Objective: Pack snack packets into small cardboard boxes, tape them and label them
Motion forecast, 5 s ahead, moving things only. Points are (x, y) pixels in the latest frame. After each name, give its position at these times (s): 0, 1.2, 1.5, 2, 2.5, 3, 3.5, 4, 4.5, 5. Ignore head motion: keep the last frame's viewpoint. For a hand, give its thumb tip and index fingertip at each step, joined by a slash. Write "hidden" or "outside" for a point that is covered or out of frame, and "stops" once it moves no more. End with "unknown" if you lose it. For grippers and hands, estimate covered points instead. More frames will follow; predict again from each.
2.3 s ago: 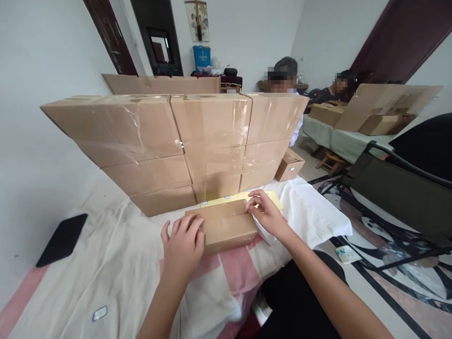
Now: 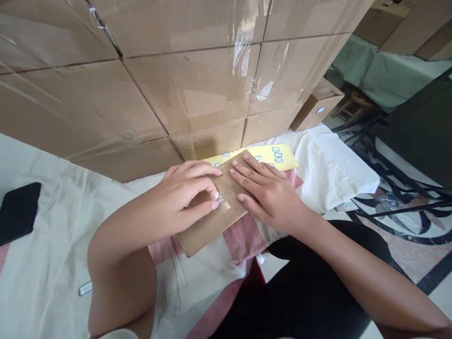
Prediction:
small cardboard box: (215, 204) (214, 203) (214, 203) (216, 203) (234, 193) (232, 193) (204, 203) (195, 194) stops
blue-edged white label: hidden hidden hidden hidden hidden hidden (267, 150) (244, 184) stops
strip of clear tape: (221, 201) (218, 198) (218, 200) (218, 200) (236, 201) (232, 200) (207, 204) hidden hidden hidden
left hand: (216, 201)/(211, 206) (219, 196)/(210, 180) (214, 187)/(212, 176) (213, 182)/(213, 177) (232, 218)/(229, 170) (229, 220)/(232, 172) (200, 220)/(213, 169) (184, 210)/(197, 166) (186, 210)/(199, 166) (185, 211)/(203, 167)
right hand: (239, 196)/(227, 172) (240, 195)/(227, 172) (237, 203)/(221, 185) (232, 220)/(223, 218) (284, 158)/(282, 156) (279, 157)/(277, 160) (274, 155)/(271, 156) (249, 190)/(246, 195) (247, 191)/(240, 192) (248, 191)/(238, 186)

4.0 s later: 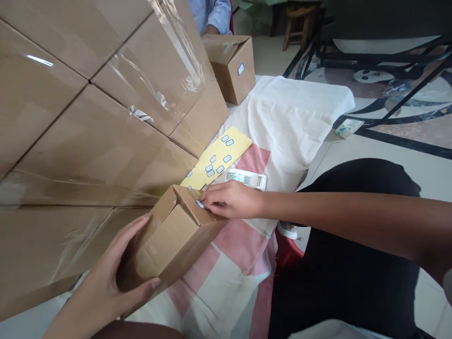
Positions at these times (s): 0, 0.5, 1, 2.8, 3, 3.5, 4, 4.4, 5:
small cardboard box: (172, 237) (171, 239) (170, 238) (225, 144) (295, 101) (283, 88) (278, 90) (274, 87) (245, 65)
blue-edged white label: (200, 203) (198, 203) (197, 205) hidden hidden hidden hidden hidden (293, 39)
left hand: (156, 268)/(146, 220) (158, 267)/(148, 218) (157, 268)/(150, 218) (222, 172)/(229, 93) (286, 129)/(321, 54) (289, 110)/(303, 61) (281, 109)/(289, 73) (276, 104)/(281, 74) (251, 75)/(246, 53)
right hand: (209, 206)/(209, 213) (208, 207)/(203, 212) (209, 207)/(195, 210) (284, 21)/(275, 74) outside/(360, 44) (362, 37)/(353, 61) (354, 48)/(345, 68) (353, 45)/(340, 60) (371, 40)/(356, 47)

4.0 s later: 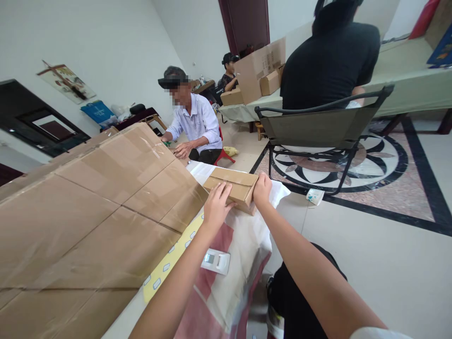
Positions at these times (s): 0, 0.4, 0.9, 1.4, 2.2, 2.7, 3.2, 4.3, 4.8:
small cardboard box: (232, 188) (230, 186) (217, 169) (211, 170) stops
blue-edged white label: hidden hidden (233, 168) (221, 166) hidden hidden hidden hidden hidden
left hand: (233, 202)/(232, 185) (230, 198)/(229, 184) (218, 177)/(215, 167) (170, 240)/(170, 239) outside outside outside outside outside
right hand: (263, 173)/(261, 183) (262, 172)/(257, 179) (267, 173)/(261, 175) (247, 176)/(248, 180) outside outside outside unknown

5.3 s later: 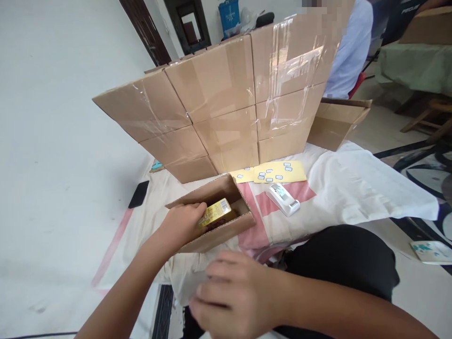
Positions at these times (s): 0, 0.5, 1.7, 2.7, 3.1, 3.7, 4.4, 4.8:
small cardboard box: (213, 218) (207, 217) (214, 197) (212, 192) stops
yellow snack packet: (215, 213) (212, 214) hidden (210, 187) stops
left hand: (201, 222)/(200, 220) (206, 209)/(209, 206) (212, 210)/(212, 191) (284, 185)/(287, 184) (284, 185)/(287, 183) (278, 181)/(284, 184) stops
right hand: (204, 312)/(200, 306) (225, 216)/(221, 201) (280, 167)/(286, 181) (287, 170)/(283, 181) (283, 171)/(284, 175) (291, 168)/(292, 170) (294, 192)/(298, 187) (296, 202)/(298, 204)

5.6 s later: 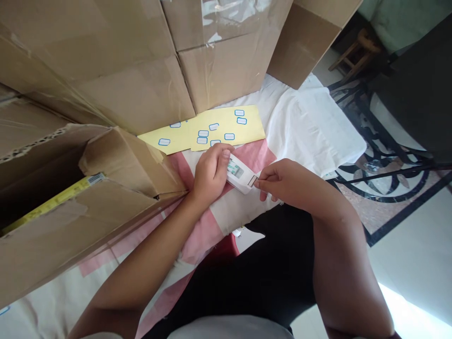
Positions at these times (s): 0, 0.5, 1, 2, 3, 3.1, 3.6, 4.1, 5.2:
strip of clear tape: hidden hidden hidden hidden hidden hidden hidden (259, 179) (235, 170)
left hand: (227, 150)/(236, 153) (227, 151)/(236, 153) (228, 150)/(235, 154) (228, 150)/(235, 155) (228, 150)/(235, 157) (228, 150)/(235, 157) (228, 151)/(234, 157) (227, 151)/(233, 158) (238, 175)/(236, 163)
right hand: (255, 183)/(262, 198) (253, 182)/(262, 198) (257, 178)/(265, 193) (252, 182)/(263, 187) (256, 181)/(272, 194) (256, 184)/(271, 197) (258, 191)/(265, 196) (262, 191)/(281, 194) (234, 189)/(255, 189)

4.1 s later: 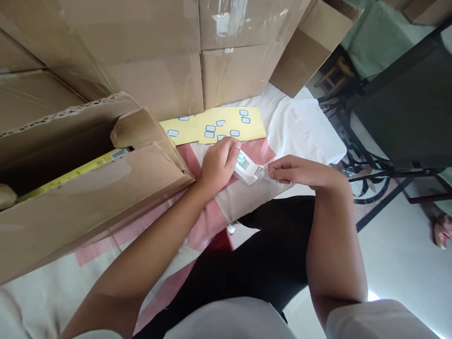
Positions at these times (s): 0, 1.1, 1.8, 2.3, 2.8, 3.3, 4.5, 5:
small cardboard box: (88, 184) (88, 184) (91, 205) (95, 197) (95, 195) (101, 193) (97, 200) (96, 197)
strip of clear tape: (265, 169) (255, 154) outside outside outside outside (13, 207) (9, 208)
left hand: (239, 143)/(241, 151) (259, 157)/(253, 150) outside outside outside outside/(3, 173) (27, 208)/(1, 159) (28, 206)/(1, 160)
right hand: (268, 180)/(284, 182) (259, 166)/(269, 172) unknown

